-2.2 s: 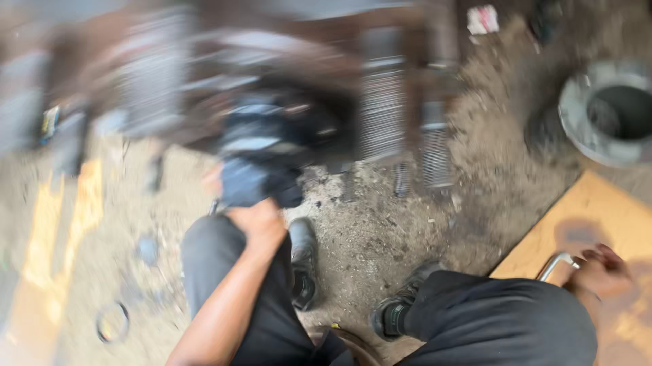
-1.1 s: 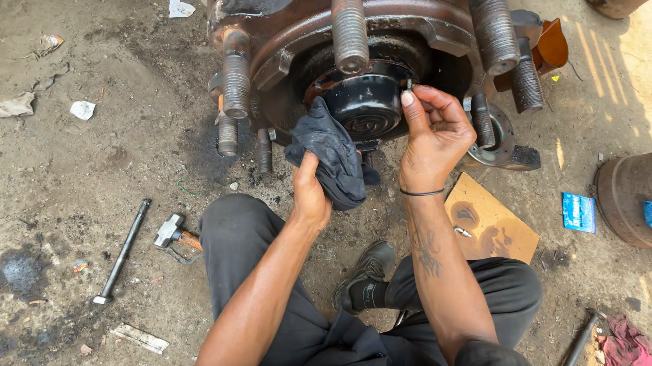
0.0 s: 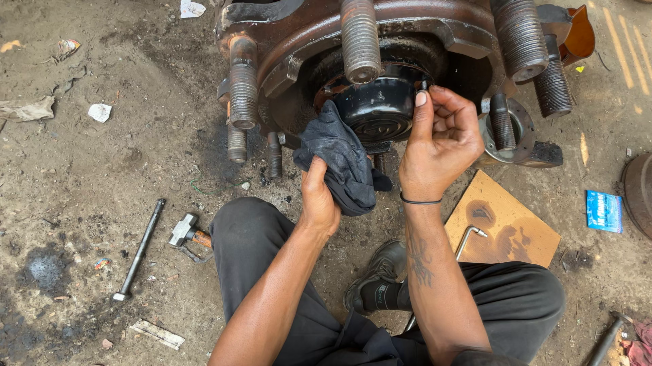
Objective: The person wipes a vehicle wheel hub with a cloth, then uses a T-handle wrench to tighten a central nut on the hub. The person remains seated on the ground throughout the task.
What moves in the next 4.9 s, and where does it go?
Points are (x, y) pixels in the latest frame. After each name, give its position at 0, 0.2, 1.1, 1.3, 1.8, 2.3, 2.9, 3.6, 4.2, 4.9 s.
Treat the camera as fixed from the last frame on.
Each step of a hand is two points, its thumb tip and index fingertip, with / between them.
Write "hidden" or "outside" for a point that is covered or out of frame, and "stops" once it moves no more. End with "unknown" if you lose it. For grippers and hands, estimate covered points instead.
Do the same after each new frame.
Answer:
dark grey cloth: (338, 160) (337, 160) (334, 159) (332, 158) (329, 159) (304, 162) (299, 158) (297, 160) (304, 166) (316, 161)
small metal bolt: (424, 86) (424, 85) (418, 87) (416, 85) (415, 85) (409, 86) (402, 87) (400, 89) hidden hidden
left hand: (320, 150)/(342, 141) (318, 150)/(340, 141) (313, 149)/(337, 141) (310, 148)/(335, 141) (308, 148)/(335, 143) (290, 154)/(311, 135) (284, 145)/(304, 121) (279, 147)/(302, 128) (286, 149)/(308, 140) (293, 151)/(324, 148)
right hand: (425, 95)/(432, 92) (423, 96)/(430, 93) (431, 87)/(418, 102) (432, 87)/(417, 101) (422, 81)/(417, 104) (405, 88)/(404, 104) (402, 84)/(401, 98) (393, 92)/(402, 106) (399, 85)/(402, 102) (401, 87)/(405, 103)

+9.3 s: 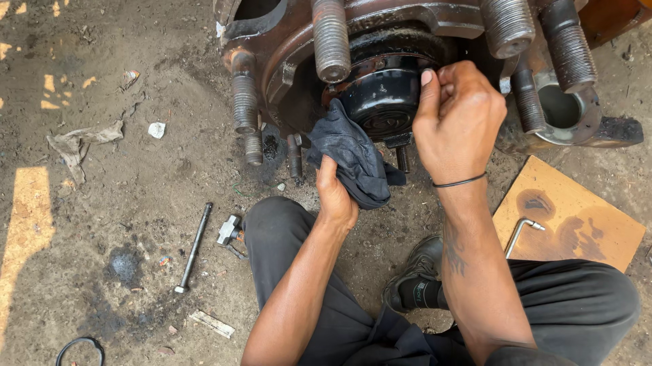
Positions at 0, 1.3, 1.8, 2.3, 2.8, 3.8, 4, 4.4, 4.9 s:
dark grey cloth: (351, 155) (352, 155) (353, 155) (353, 155) (354, 155) (354, 154) (342, 158) (309, 169) (347, 200)
left hand: (330, 146)/(353, 137) (330, 145)/(351, 136) (330, 146)/(351, 137) (331, 146)/(351, 135) (333, 147)/(351, 136) (331, 148)/(348, 135) (323, 156)/(333, 134) (304, 148)/(320, 127) (290, 183)/(293, 179)
right hand: (432, 69)/(438, 79) (433, 66)/(439, 83) (432, 73)/(437, 79) (432, 74)/(438, 84) (436, 72)/(439, 79) (435, 69)/(437, 74) (431, 69)/(433, 79) (608, 231)/(611, 216) (524, 240)/(526, 241)

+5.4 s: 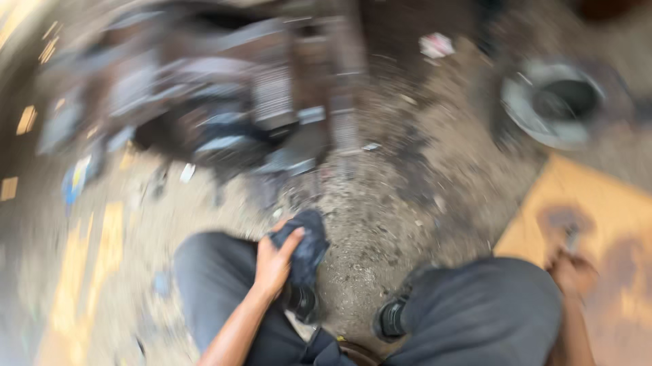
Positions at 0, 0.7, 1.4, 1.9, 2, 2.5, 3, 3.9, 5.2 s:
dark grey cloth: (304, 247) (327, 207) (332, 180) (313, 197) (314, 197) (333, 183) (326, 190) (333, 185) (336, 184)
small metal bolt: hidden (269, 101) (298, 90) (319, 94) (311, 96) (273, 99) (320, 94) (293, 100) (288, 99)
L-shaped silver socket wrench: (570, 244) (348, 141) (375, 127) (325, 139) (322, 144) (360, 125) (328, 135) (371, 138) (368, 132)
left hand: (293, 236)/(291, 225) (286, 137)/(322, 152) (277, 121)/(319, 135) (273, 127)/(311, 143) (272, 129)/(313, 146) (267, 129)/(304, 125) (280, 123)/(319, 139) (271, 121)/(301, 140) (268, 126)/(301, 139)
right hand: (551, 239)/(559, 255) (317, 167)/(329, 140) (362, 139)/(387, 103) (344, 178)/(358, 169) (343, 184)/(357, 171) (333, 143)/(353, 98) (366, 177)/(376, 155) (383, 129)/(401, 101) (382, 130)/(400, 98)

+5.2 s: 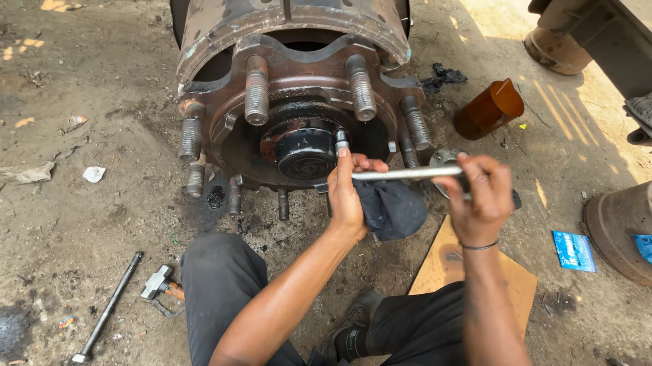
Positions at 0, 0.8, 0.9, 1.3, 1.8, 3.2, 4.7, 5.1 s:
dark grey cloth: (393, 207) (388, 208) (384, 209) (380, 213) (377, 216) (402, 211) (374, 220) (375, 215)
small metal bolt: (340, 133) hidden hidden hidden (321, 149) (346, 144) (314, 168) (312, 171)
L-shaped silver socket wrench: (402, 174) (402, 175) (397, 180) (397, 194) (327, 180) (408, 187) (320, 190) (319, 194)
left hand: (339, 151)/(362, 168) (324, 148)/(346, 172) (325, 147)/(346, 172) (328, 152)/(342, 179) (341, 157)/(350, 184) (346, 156)/(365, 180) (341, 165)/(345, 191) (344, 164)/(349, 191)
right hand: (435, 175)/(461, 158) (408, 190)/(458, 175) (402, 194)/(449, 181) (387, 203)/(418, 202) (376, 210)/(390, 216) (414, 197)/(453, 189) (365, 222)/(372, 225) (335, 227)/(341, 228)

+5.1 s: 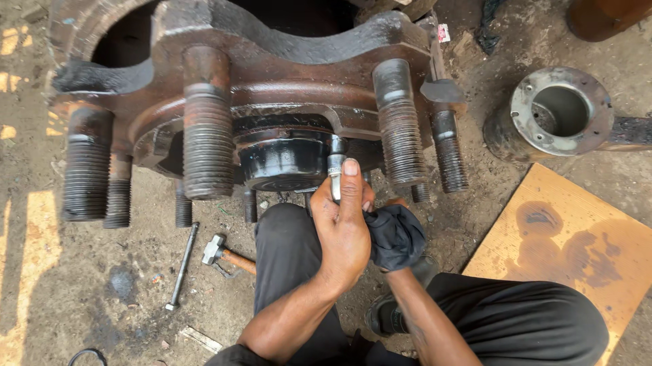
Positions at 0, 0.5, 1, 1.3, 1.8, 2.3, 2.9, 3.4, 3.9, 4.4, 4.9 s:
dark grey cloth: (395, 237) (396, 247) (375, 255) (356, 254) (367, 252) (336, 249) (378, 317) (382, 312) (359, 279) (348, 308) (392, 358)
small metal bolt: (336, 143) (350, 122) (325, 181) (312, 218) (317, 171) (320, 138) hidden hidden hidden hidden hidden
L-shaped silver socket wrench: (336, 186) (348, 171) (390, 222) (364, 218) (384, 209) (323, 167) (412, 274) (419, 286) (377, 243) (385, 279) outside
left hand: (349, 167)/(362, 200) (354, 173)/(371, 203) (317, 188)/(340, 203) (306, 188)/(324, 200) (306, 191)/(329, 196) (323, 187)/(335, 190) (399, 260)/(417, 248) (410, 264)/(409, 255) (347, 213)/(374, 218) (370, 247)/(376, 246) (400, 276)/(415, 284)
right hand: (368, 211)/(375, 211) (386, 212)/(394, 209) (407, 244)/(484, 246) (367, 264)/(438, 236) (403, 219)/(465, 208) (330, 223)/(330, 217) (406, 292)/(406, 275) (412, 284)/(412, 286) (374, 255)/(390, 245) (370, 283)/(374, 274) outside

